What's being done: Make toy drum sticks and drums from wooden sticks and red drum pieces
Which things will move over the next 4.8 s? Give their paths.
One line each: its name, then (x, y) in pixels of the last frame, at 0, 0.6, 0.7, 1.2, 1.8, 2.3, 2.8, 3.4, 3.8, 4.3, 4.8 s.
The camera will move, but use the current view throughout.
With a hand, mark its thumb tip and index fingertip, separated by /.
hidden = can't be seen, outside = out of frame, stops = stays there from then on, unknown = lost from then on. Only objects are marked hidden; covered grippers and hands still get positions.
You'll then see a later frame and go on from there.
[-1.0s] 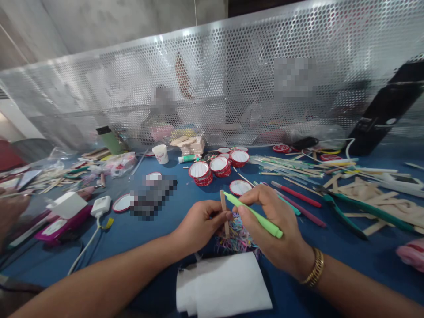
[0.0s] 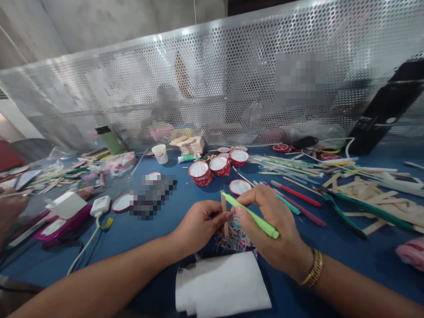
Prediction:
light green marker: (251, 216) (252, 216) (252, 215) (251, 216) (252, 217) (256, 210) (261, 211) (254, 217) (252, 215) (252, 217) (246, 213)
right hand: (241, 209)/(240, 209) (242, 209)/(241, 209) (241, 208)/(240, 208) (241, 209)/(241, 210) (241, 210)/(241, 211) (245, 201)/(240, 200) (241, 204)/(244, 209) (240, 209)/(240, 211) (240, 208)/(240, 211) (239, 208)/(238, 211) (233, 212)/(226, 204)

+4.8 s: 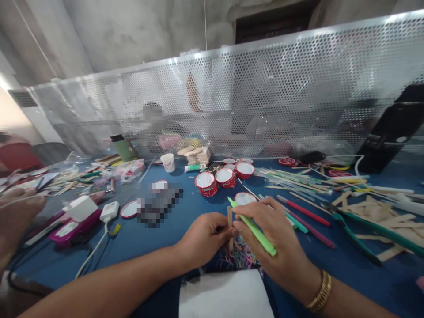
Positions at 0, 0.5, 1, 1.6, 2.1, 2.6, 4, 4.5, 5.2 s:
light green marker: (253, 227) (261, 233) (260, 235) (255, 235) stops
right hand: (240, 224)/(233, 217) (249, 225)/(243, 210) (248, 225)/(250, 230) (244, 228)/(244, 232) stops

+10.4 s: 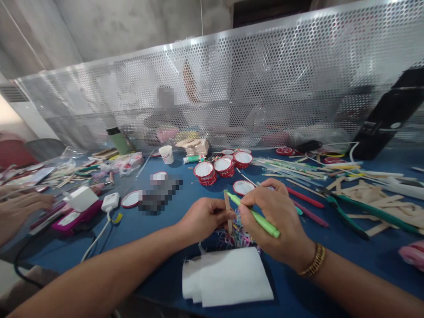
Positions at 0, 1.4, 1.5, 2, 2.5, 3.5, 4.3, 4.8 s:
right hand: (245, 207)/(245, 213) (245, 205)/(245, 208) (243, 208)/(243, 210) (245, 205)/(245, 208) (244, 204)/(244, 208) (239, 210)/(230, 205) (240, 207)/(233, 206) (249, 206)/(250, 208)

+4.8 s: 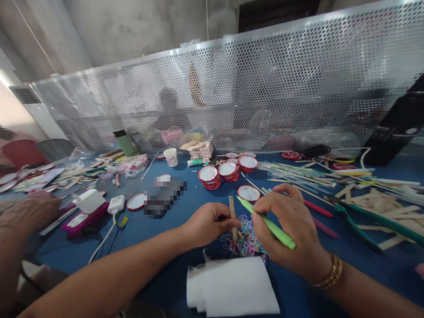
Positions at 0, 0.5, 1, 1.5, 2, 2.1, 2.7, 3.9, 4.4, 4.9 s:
light green marker: (267, 223) (260, 226) stops
right hand: (256, 216)/(256, 218) (254, 218)/(251, 222) (251, 220)/(248, 223) (250, 219)/(248, 223) (250, 220)/(249, 223) stops

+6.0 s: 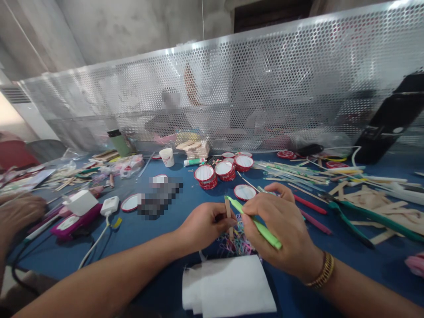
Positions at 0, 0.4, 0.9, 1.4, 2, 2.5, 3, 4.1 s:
light green marker: (255, 223) (253, 223) (252, 224) (255, 220) (258, 216) (257, 215) (257, 215) (264, 209)
right hand: (247, 217)/(247, 221) (246, 217)/(243, 221) (244, 217)/(243, 221) (246, 213)/(245, 216) (249, 209)/(243, 204) (248, 210)/(243, 210) (249, 210)/(241, 209) (254, 203)/(250, 204)

